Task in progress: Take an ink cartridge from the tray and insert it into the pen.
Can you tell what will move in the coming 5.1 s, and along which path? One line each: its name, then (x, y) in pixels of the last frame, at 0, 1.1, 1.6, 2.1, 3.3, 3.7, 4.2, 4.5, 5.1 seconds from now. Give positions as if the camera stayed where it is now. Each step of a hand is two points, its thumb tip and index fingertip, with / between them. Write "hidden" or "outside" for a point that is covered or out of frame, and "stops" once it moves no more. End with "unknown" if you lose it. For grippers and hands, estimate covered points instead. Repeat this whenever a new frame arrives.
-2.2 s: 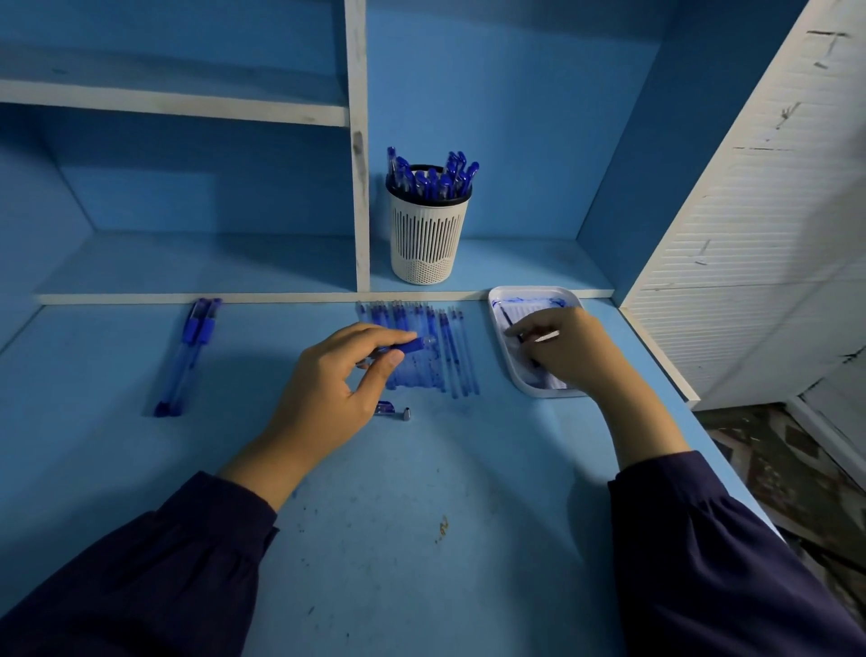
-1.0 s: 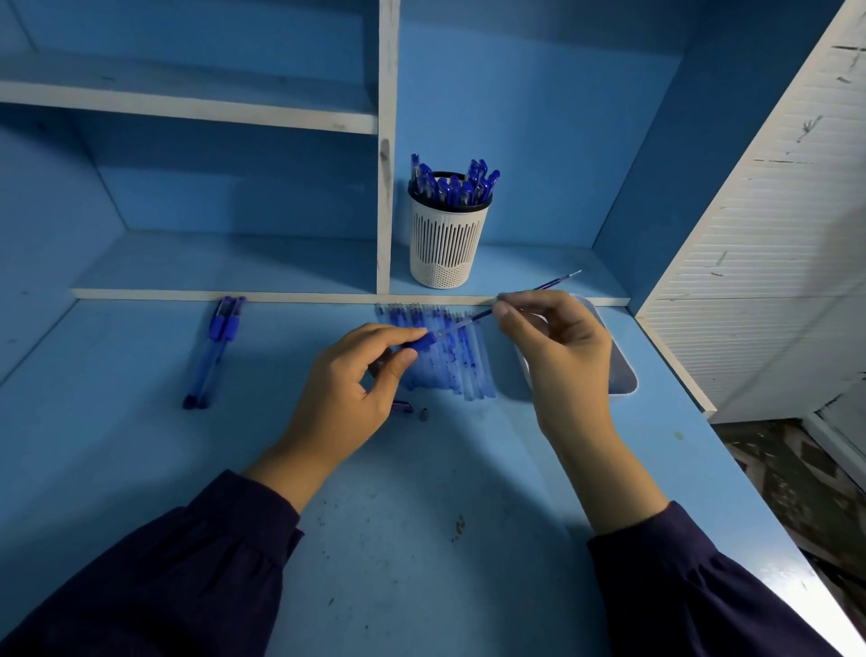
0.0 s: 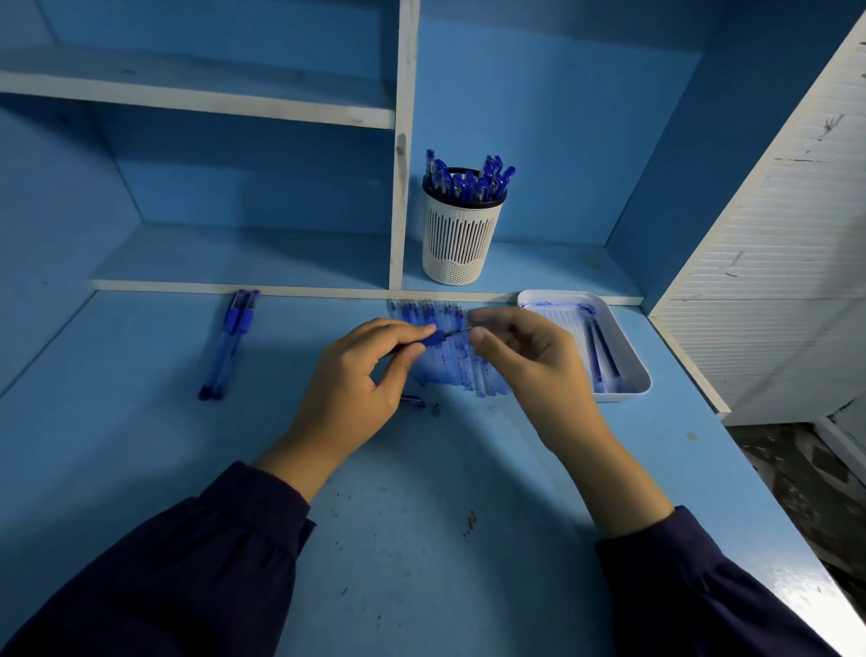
blue gel pen: (414, 343) (417, 348) (422, 354) (420, 353) (424, 356) (400, 344) (364, 347) (367, 353) (382, 367)
clear pen cap with blue clip: (411, 401) (411, 401) (411, 401) (411, 401) (411, 401) (411, 401) (397, 399) (424, 379) (430, 363)
small silver pen tip cone: (436, 408) (456, 341) (456, 349) (465, 346) (460, 352) (440, 335) (404, 334) (408, 342) hidden
left hand: (416, 341)/(425, 326) (414, 349)/(426, 333) (420, 352)/(433, 338) (419, 351)/(432, 336) (423, 357)/(433, 343) (399, 344)/(411, 331) (363, 346)/(374, 331) (367, 353)/(380, 337) (384, 368)/(398, 354)
right hand: (474, 331)/(470, 318) (466, 347)/(461, 336) (461, 352)/(460, 348) (463, 353)/(461, 344) (466, 354)/(463, 351) (432, 368)/(436, 356) (416, 409)/(408, 390) (446, 373)/(432, 369) (444, 361)/(435, 352)

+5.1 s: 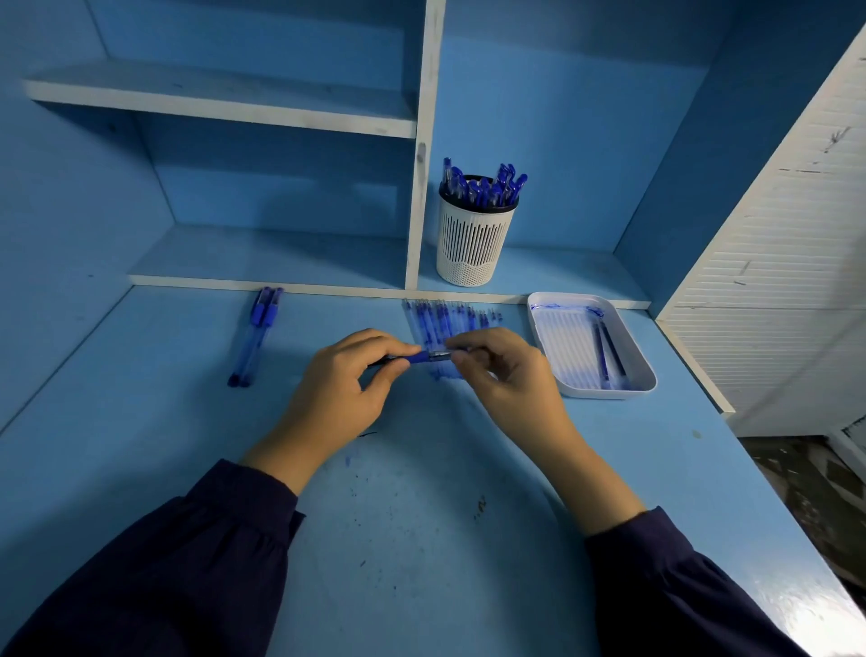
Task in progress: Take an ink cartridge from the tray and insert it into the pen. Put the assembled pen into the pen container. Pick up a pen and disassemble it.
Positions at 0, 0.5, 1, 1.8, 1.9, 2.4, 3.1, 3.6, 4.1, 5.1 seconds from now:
blue gel pen: (399, 359) (409, 365) (459, 316) (494, 179) (488, 189) hidden hidden hidden hidden hidden
blue gel pen: (261, 337) (261, 337) (261, 337) (261, 337) (261, 337) (261, 337) (261, 337) (283, 337) (324, 341) (377, 354)
clear pen cap with blue clip: (444, 356) (437, 366) (503, 304) (497, 149) hidden hidden hidden hidden hidden hidden
clear pen cap with blue clip: (275, 299) (275, 299) (275, 299) (275, 299) (275, 299) (275, 299) (275, 299) (293, 302) (313, 310) (409, 313)
left hand: (400, 360)/(414, 347) (398, 362)/(416, 353) (376, 331)/(384, 313) (396, 330)/(383, 307) (396, 331)/(385, 308) (374, 339)/(382, 311) (197, 352)/(196, 321) (198, 349)/(196, 317) (198, 348)/(196, 316) (384, 348)/(390, 316)
right hand: (458, 354)/(449, 346) (451, 364)/(445, 354) (500, 311)/(512, 288) (504, 153)/(502, 152) (500, 167)/(492, 173) (450, 292)/(446, 273) (261, 352)/(263, 318) (275, 344)/(274, 330) (326, 346)/(313, 334) (420, 315)/(422, 288)

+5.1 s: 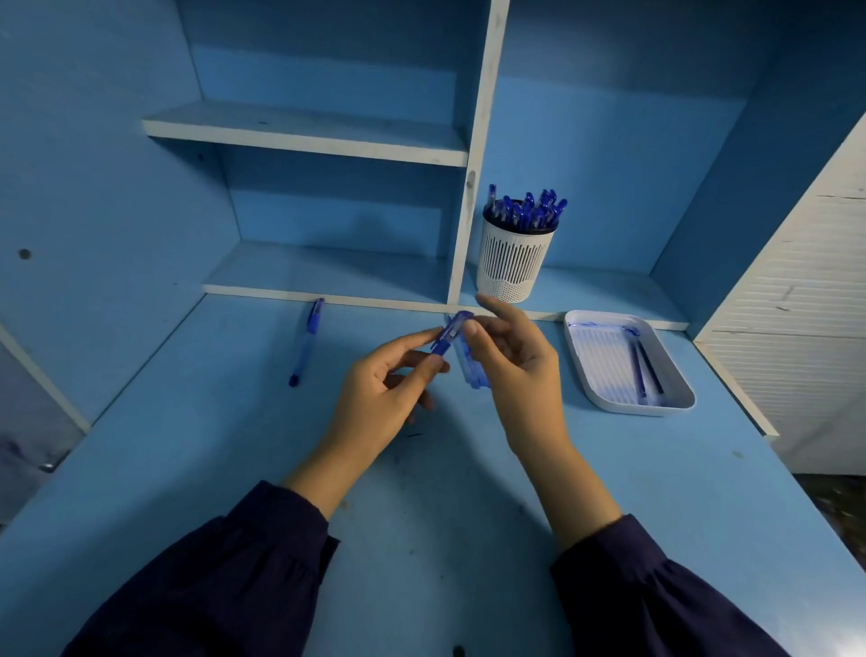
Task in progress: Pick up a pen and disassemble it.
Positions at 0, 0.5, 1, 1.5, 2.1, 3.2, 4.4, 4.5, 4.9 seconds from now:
blue gel pen: (428, 360) (433, 376) (421, 362) (402, 352) (424, 371) (426, 373) (416, 371) (418, 371) (426, 376)
clear pen cap with blue clip: (456, 325) (461, 347) (475, 312) (432, 373) hidden hidden (437, 377) stops
small silver pen tip cone: hidden hidden (447, 330) (441, 331) (463, 361) (470, 360) (464, 398) stops
left hand: (434, 355)/(441, 326) (440, 371)/(444, 339) (430, 360)/(437, 328) (418, 351)/(421, 324) (438, 372)/(446, 351) (436, 375)/(447, 352) (432, 369)/(439, 347) (433, 370)/(440, 347) (438, 377)/(447, 355)
right hand: (470, 325)/(472, 301) (473, 338)/(473, 333) (493, 315)/(492, 308) (440, 377)/(446, 371) (466, 358)/(469, 363) (470, 366)/(468, 352) (468, 409)/(459, 400) (470, 409)/(463, 398) (468, 372)/(469, 368)

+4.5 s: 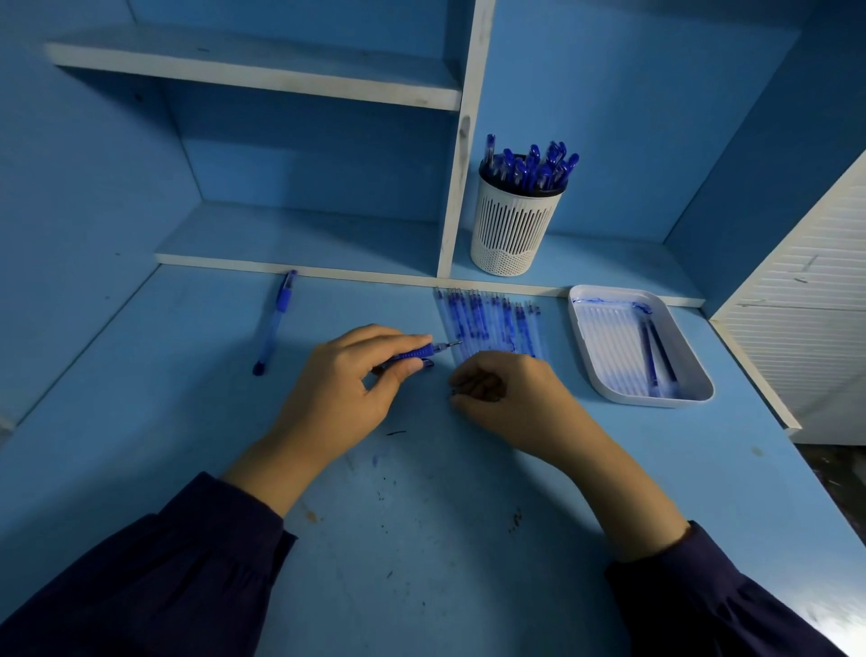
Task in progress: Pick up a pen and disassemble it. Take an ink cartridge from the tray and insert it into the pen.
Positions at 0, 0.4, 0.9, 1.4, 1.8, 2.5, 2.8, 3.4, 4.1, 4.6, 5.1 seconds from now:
blue gel pen: (401, 359) (409, 365) (407, 354) (394, 353) (386, 343) (416, 354) (479, 359) (482, 343) (479, 338) stops
thin blue ink cartridge: (648, 352) (648, 352) (648, 352) (648, 352) (648, 352) (648, 352) (644, 351) (637, 349) (622, 321) (587, 307) (588, 306)
thin blue ink cartridge: (444, 345) (450, 356) (493, 308) (490, 283) (440, 318) hidden hidden hidden hidden hidden hidden
left hand: (418, 358)/(426, 332) (423, 366)/(433, 340) (422, 356)/(426, 328) (414, 353)/(420, 326) (403, 345)/(407, 318) (432, 353)/(438, 330) (496, 359)/(507, 337) (495, 346)/(503, 325) (495, 340)/(499, 317) stops
right hand: (460, 401)/(453, 388) (457, 361)/(459, 357) (518, 311)/(516, 295) (507, 253)/(507, 232) (438, 289)/(429, 282) (536, 302)/(527, 294) (636, 336)/(623, 320) (635, 354)/(628, 343) (622, 332)/(606, 309) (569, 312)/(577, 305) (572, 313)/(580, 306)

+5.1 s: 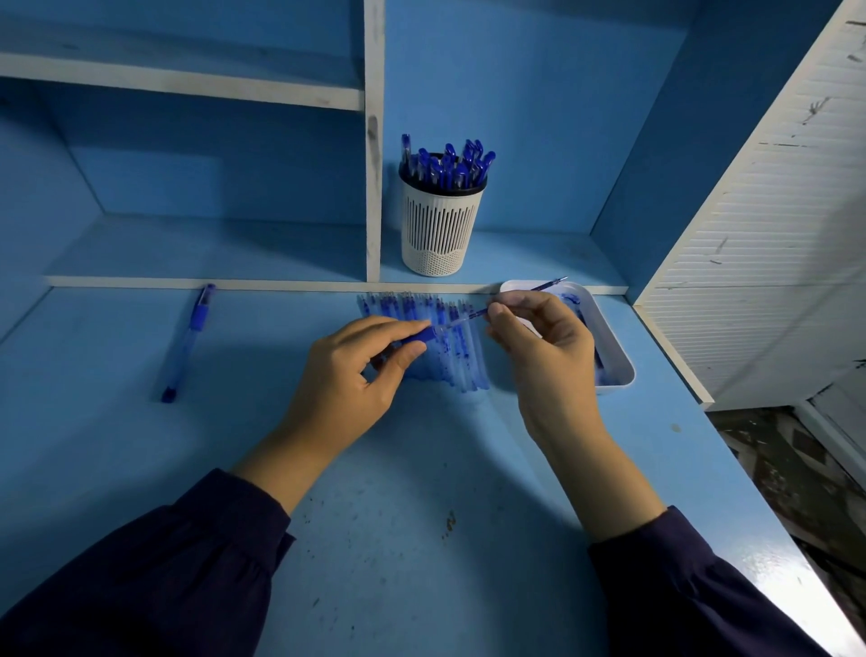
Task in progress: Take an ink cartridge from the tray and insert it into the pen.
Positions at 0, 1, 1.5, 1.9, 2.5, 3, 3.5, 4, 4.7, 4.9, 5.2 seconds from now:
blue gel pen: (402, 341) (380, 359) (357, 361) (328, 354) (344, 365) (351, 369) (351, 369) (352, 372) (351, 373) (351, 373) (323, 352)
thin blue ink cartridge: (501, 305) (415, 355) (374, 363) hidden hidden hidden hidden hidden hidden hidden hidden
small silver pen tip cone: (380, 404) (380, 404) (380, 404) (376, 399) (389, 355) (396, 360) (404, 361) (405, 362) (401, 365) (394, 367) (373, 341)
left hand: (418, 341)/(420, 319) (396, 356)/(404, 331) (371, 362)/(377, 336) (341, 349)/(348, 326) (357, 364)/(367, 343) (363, 367)/(373, 343) (365, 366)/(372, 345) (366, 369)/(376, 346) (366, 371)/(371, 351) (367, 373)/(373, 351) (336, 354)/(346, 335)
right hand: (494, 310)/(499, 304) (452, 338)/(450, 332) (420, 364)/(418, 339) (388, 404)/(373, 398) (405, 361)/(397, 349) (403, 364)/(399, 358) (412, 369)/(401, 358) (402, 371)/(402, 354) (397, 373)/(401, 362) (399, 370)/(400, 368) (397, 355)/(391, 349)

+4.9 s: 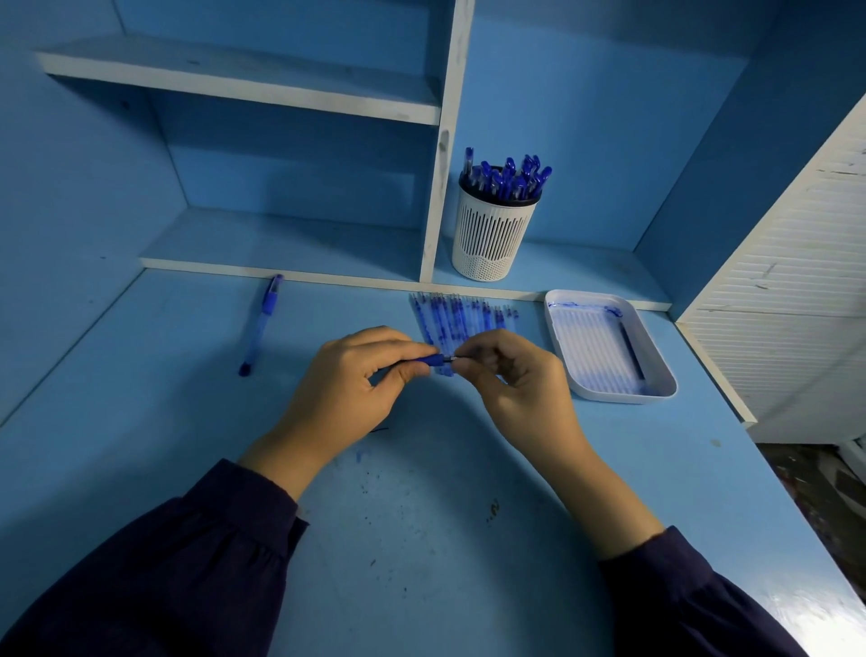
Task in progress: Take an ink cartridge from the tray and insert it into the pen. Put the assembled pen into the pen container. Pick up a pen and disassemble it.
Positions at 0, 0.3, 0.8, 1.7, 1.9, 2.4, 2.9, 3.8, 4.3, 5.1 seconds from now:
blue gel pen: (410, 362) (385, 341) (352, 329) (379, 348) (385, 351) (400, 336) (559, 205) (522, 180) hidden hidden
clear pen cap with blue clip: (401, 364) (401, 364) (385, 363) (415, 341) (421, 345) (437, 325) (615, 195) (537, 164) hidden hidden
small silver pen tip cone: (451, 359) (429, 334) (389, 317) hidden hidden hidden hidden hidden hidden hidden
left hand: (424, 363)/(430, 343) (396, 344)/(407, 327) (362, 331)/(370, 314) (386, 349)/(397, 331) (392, 352)/(402, 333) (401, 338)/(410, 321) (395, 337)/(381, 302) (405, 325)/(388, 297) (371, 331)/(369, 307) (214, 337)/(198, 306)
right hand: (454, 362)/(457, 360) (452, 349)/(447, 343) (403, 360)/(394, 355) (434, 339)/(426, 332) (438, 339)/(427, 335) (442, 326)/(432, 308) (612, 199)/(634, 191) (523, 153)/(521, 167) (450, 290)/(451, 270) (255, 333)/(256, 303)

